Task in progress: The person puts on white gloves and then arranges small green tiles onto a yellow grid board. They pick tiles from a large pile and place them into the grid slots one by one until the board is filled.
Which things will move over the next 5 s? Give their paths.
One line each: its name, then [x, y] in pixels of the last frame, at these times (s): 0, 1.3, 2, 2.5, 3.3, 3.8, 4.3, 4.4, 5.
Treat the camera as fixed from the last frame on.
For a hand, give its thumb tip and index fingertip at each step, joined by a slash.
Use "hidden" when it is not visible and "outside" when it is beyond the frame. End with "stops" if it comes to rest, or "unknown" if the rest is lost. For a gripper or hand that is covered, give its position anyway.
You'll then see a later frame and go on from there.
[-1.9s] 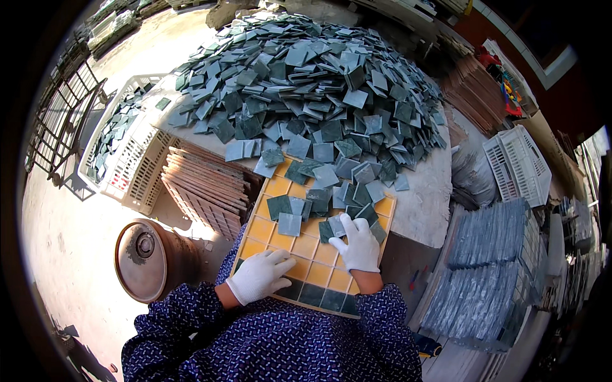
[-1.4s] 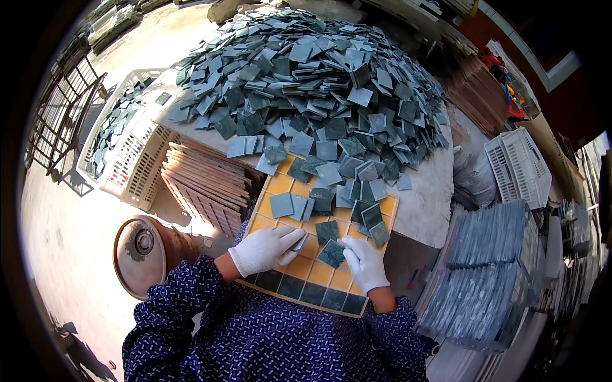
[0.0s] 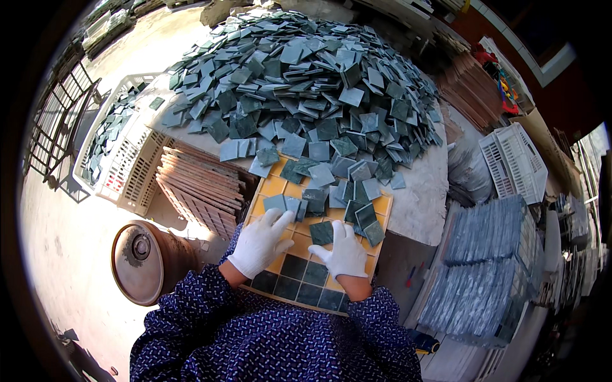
green square tile: [321, 233] [337, 280] stops
green square tile: [274, 204] [272, 261] stops
green square tile: [292, 205] [292, 205] [252, 237] [247, 253] [243, 260] [247, 254] stops
green square tile: [302, 210] [302, 210] [302, 210] [302, 210] [302, 210] [302, 210] [295, 210] [299, 209] [259, 231]
green square tile: [374, 234] [372, 232] [357, 284] stops
green square tile: [365, 216] [365, 216] [365, 216] [365, 216] [349, 248] [344, 258] stops
green square tile: hidden hidden [363, 228] [363, 228] [363, 228] [363, 228] [362, 227] [364, 227] [360, 264]
left hand: [288, 244]/[290, 212] [273, 273]/[280, 246] [250, 252]/[250, 222] [245, 267]/[250, 241] [243, 274]/[248, 247] [245, 265]/[253, 246] [288, 231]/[290, 198] [297, 229]/[300, 196] [260, 248]/[260, 217]
right hand: [315, 246]/[335, 224] [362, 245]/[382, 225] [355, 294]/[360, 277] [355, 296]/[357, 278] [348, 263]/[355, 235] [347, 271]/[350, 248] [360, 236]/[373, 211] [360, 235]/[371, 210] [362, 269]/[365, 256]

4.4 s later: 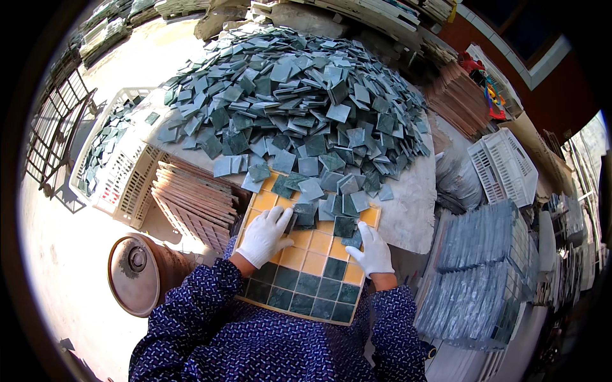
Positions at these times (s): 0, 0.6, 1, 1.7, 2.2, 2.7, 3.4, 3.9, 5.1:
green square tile: [290, 223] [250, 244] [250, 249] [252, 244] [248, 242] stops
green square tile: [353, 238] [351, 273] stops
green square tile: [345, 226] [345, 226] [345, 226] [342, 237] [341, 249] [314, 262] [327, 268] stops
green square tile: [305, 214] [305, 214] [305, 214] [305, 214] [307, 217] [268, 247] hidden hidden hidden
green square tile: hidden hidden hidden hidden hidden [303, 221] [303, 221] [276, 221] [272, 253]
green square tile: hidden hidden hidden hidden hidden hidden hidden [300, 221] [291, 257]
left hand: [288, 241]/[291, 210] [253, 260]/[252, 230] [250, 265]/[250, 236] [249, 248]/[252, 233] [306, 233]/[305, 206] [263, 260]/[269, 236] [286, 253]/[280, 224] [275, 233]/[273, 200] [272, 250]/[274, 232]
right hand: [350, 246]/[360, 221] [353, 279]/[356, 266] [349, 287]/[353, 264] [344, 239]/[351, 226] [344, 247]/[349, 237] [314, 263]/[320, 253] [306, 232]/[318, 215] [292, 234]/[316, 215] [298, 271]/[299, 247]

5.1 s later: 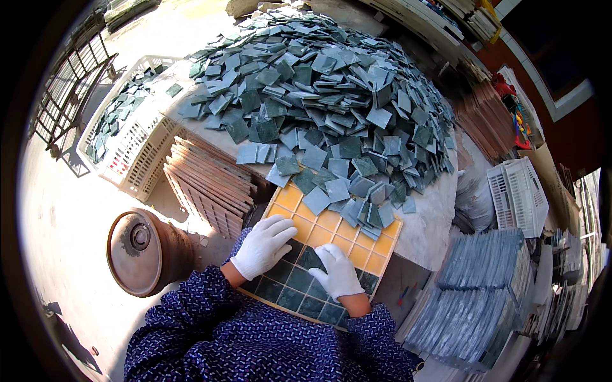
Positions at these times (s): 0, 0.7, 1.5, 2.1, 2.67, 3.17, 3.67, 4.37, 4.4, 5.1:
green square tile: [310, 258] [320, 262] [331, 267] [331, 267] [331, 267] hidden hidden hidden hidden hidden
green square tile: hidden [374, 213] [372, 262] [373, 264] [373, 264] hidden hidden hidden hidden hidden
green square tile: hidden hidden [345, 233] [330, 235] [320, 237] hidden hidden [317, 232] stops
green square tile: hidden hidden [354, 250] [354, 250] [354, 250] [344, 249] [342, 244] [338, 248] [338, 248] hidden
green square tile: hidden hidden hidden [368, 223] [382, 240] [374, 259] [357, 256] [355, 260] [356, 255] [340, 246]
left hand: [290, 248]/[295, 230] [317, 267]/[326, 241] [326, 247]/[340, 218] [311, 246]/[322, 220] [306, 247]/[321, 220] [337, 252]/[340, 238] [340, 231]/[340, 230] [327, 257]/[336, 237] [328, 258]/[336, 237] [305, 268]/[312, 253]
right hand: [312, 272]/[317, 248] [366, 230]/[377, 206] [367, 273]/[374, 255] [360, 239]/[371, 213] [368, 247]/[384, 232] [357, 268]/[378, 247] [352, 266]/[359, 246] [350, 272]/[362, 254] [350, 270]/[364, 253] [348, 265]/[359, 249]

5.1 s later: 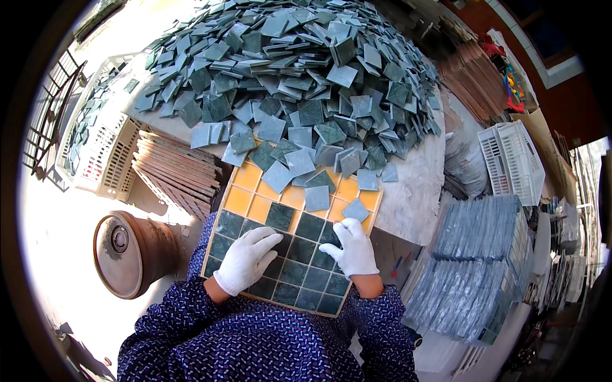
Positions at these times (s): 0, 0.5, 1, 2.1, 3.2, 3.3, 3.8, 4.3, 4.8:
green square tile: [301, 250] [301, 250] [287, 267] hidden hidden hidden hidden hidden hidden
green square tile: hidden hidden hidden hidden [323, 185] [325, 183] [278, 210] hidden hidden
green square tile: [277, 177] [277, 177] [277, 177] [277, 177] [277, 177] [277, 177] [277, 177] [277, 177] [267, 185]
left hand: [274, 253]/[279, 236] [250, 252]/[253, 236] [287, 268]/[293, 242] [277, 222]/[282, 198] [302, 259]/[300, 216] [295, 243]/[287, 199] [287, 297]/[295, 275] [278, 246]/[274, 209] [253, 288]/[252, 253]
right hand: [325, 245]/[336, 226] [306, 254]/[311, 239] [304, 256]/[301, 254] [324, 212]/[327, 202] [317, 199]/[334, 176] [319, 193]/[336, 169] [278, 225]/[285, 196] [289, 184]/[306, 164] [281, 178]/[279, 168]

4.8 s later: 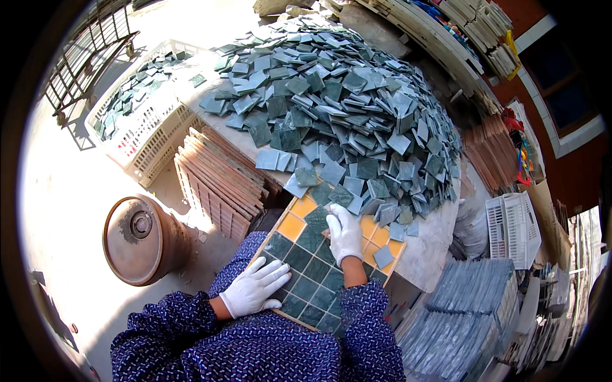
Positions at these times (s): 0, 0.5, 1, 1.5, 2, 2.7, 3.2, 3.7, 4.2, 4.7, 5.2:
green square tile: hidden [330, 212] [334, 216] [332, 223] [303, 222] [294, 227] [294, 227] hidden hidden hidden hidden
green square tile: [295, 186] [295, 186] [295, 186] [299, 187] [235, 216] [182, 172] hidden hidden hidden hidden hidden
green square tile: hidden hidden [325, 195] [325, 195] [325, 195] [325, 195] [325, 195] [328, 224] [322, 219] hidden hidden
left hand: [282, 306]/[289, 274] [295, 254]/[301, 221] [281, 274]/[285, 245] [290, 225]/[297, 212] [227, 214]/[230, 212] [171, 169]/[173, 171] [289, 195]/[292, 187] [317, 207]/[327, 193] [300, 224]/[315, 205] [309, 244]/[312, 221] [310, 223]/[322, 199]
right hand: [329, 216]/[328, 207] [317, 226]/[323, 212] [329, 226]/[348, 210] [324, 236]/[339, 218] [311, 225]/[311, 216] [318, 242]/[326, 225] [331, 208]/[349, 189] [321, 236]/[337, 216] [323, 234]/[329, 219] [296, 195]/[307, 171] [337, 181]/[353, 168]

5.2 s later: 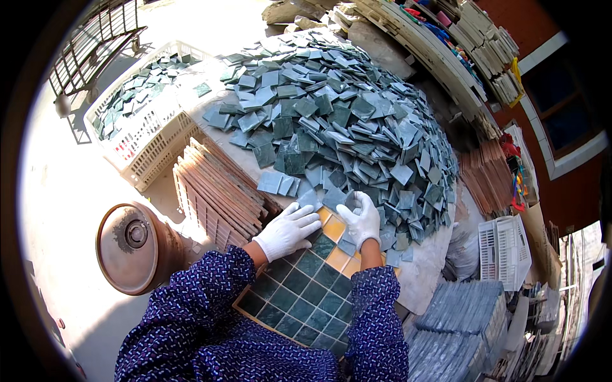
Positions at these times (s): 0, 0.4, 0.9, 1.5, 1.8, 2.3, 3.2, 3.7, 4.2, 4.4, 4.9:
green square tile: [310, 200] [308, 200] [328, 217] [321, 213] stops
green square tile: hidden hidden hidden [354, 227] [328, 227] [334, 228] hidden hidden [334, 226] [334, 226] hidden
green square tile: hidden hidden hidden hidden hidden hidden [351, 246] [335, 258] [336, 257] [336, 257] hidden
green square tile: hidden hidden hidden hidden hidden [373, 229] [373, 229] [373, 229] [376, 232] [369, 243] [374, 246]
green square tile: hidden hidden hidden hidden hidden hidden hidden [380, 242] [379, 248] [378, 250] [376, 256]
left hand: [308, 246]/[321, 223] [305, 257]/[313, 234] [304, 247]/[315, 230] [307, 265]/[313, 235] [303, 237]/[312, 212] [320, 233]/[328, 207] [333, 239]/[348, 222] [336, 241]/[346, 225] [323, 250]/[331, 224] [315, 260]/[324, 233] [345, 248]/[361, 227]
right hand: [337, 205]/[353, 193] [302, 211]/[319, 195] [337, 211]/[336, 198] [343, 223]/[351, 218] [318, 231]/[337, 221] [330, 238]/[343, 228] [358, 246]/[363, 240] [340, 260]/[347, 248] [361, 233]/[365, 226] [357, 235]/[357, 226] [372, 255]/[384, 242]

